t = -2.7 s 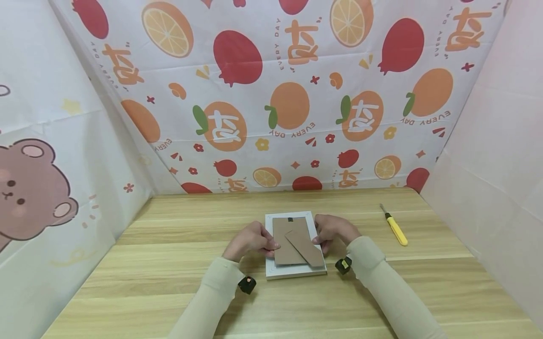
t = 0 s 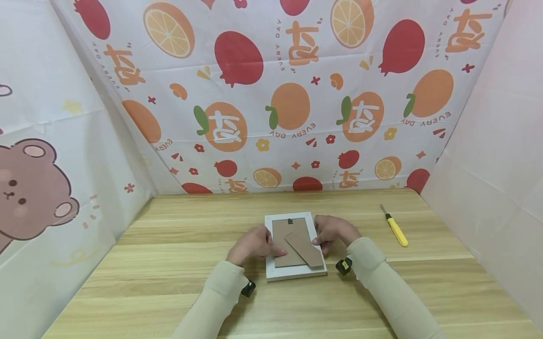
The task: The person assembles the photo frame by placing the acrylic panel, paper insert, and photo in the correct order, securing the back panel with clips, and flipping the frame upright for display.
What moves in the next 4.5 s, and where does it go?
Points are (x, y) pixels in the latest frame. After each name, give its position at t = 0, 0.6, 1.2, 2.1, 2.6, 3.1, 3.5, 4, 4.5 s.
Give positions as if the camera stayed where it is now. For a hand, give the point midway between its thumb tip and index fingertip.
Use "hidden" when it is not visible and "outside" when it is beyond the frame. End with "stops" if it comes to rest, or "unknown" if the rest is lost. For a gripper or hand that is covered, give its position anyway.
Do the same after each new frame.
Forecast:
left hand: (263, 252) (266, 258) (265, 257) (264, 252) (263, 253) (258, 244) stops

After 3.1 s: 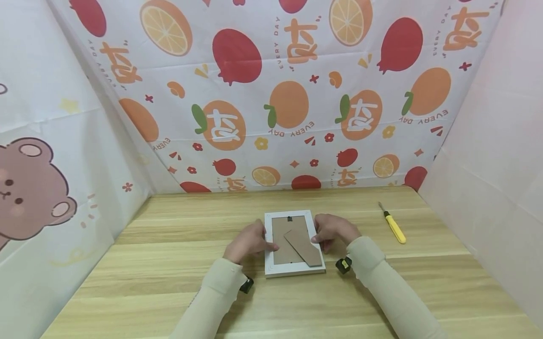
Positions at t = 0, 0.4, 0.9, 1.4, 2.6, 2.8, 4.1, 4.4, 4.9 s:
yellow-handled screwdriver: (392, 223) (392, 223) (392, 223) (392, 223) (393, 225) (392, 224) (354, 217) (346, 220) (338, 221)
right hand: (300, 240) (300, 240) (299, 240) (304, 234) (378, 221) (377, 223) (338, 221) (327, 226) (317, 229)

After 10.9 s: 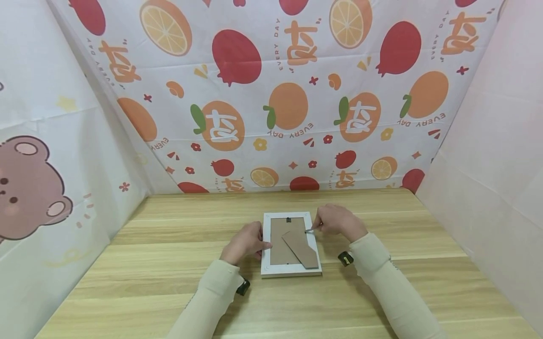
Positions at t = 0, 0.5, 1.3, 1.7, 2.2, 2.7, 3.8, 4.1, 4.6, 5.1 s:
yellow-handled screwdriver: (326, 222) (326, 223) (327, 223) (328, 223) (326, 223) (326, 224) (325, 220) (316, 211) (308, 208) (308, 208)
right hand: (305, 231) (305, 231) (305, 233) (308, 234) (305, 231) (306, 232) (298, 228) (290, 219) (282, 218) (283, 218)

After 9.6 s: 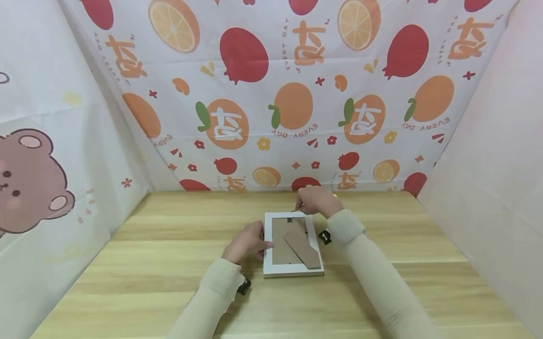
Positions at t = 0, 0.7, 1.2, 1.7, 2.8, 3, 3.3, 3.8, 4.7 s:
yellow-handled screwdriver: (312, 203) (298, 224) stops
right hand: (284, 212) (269, 233) stops

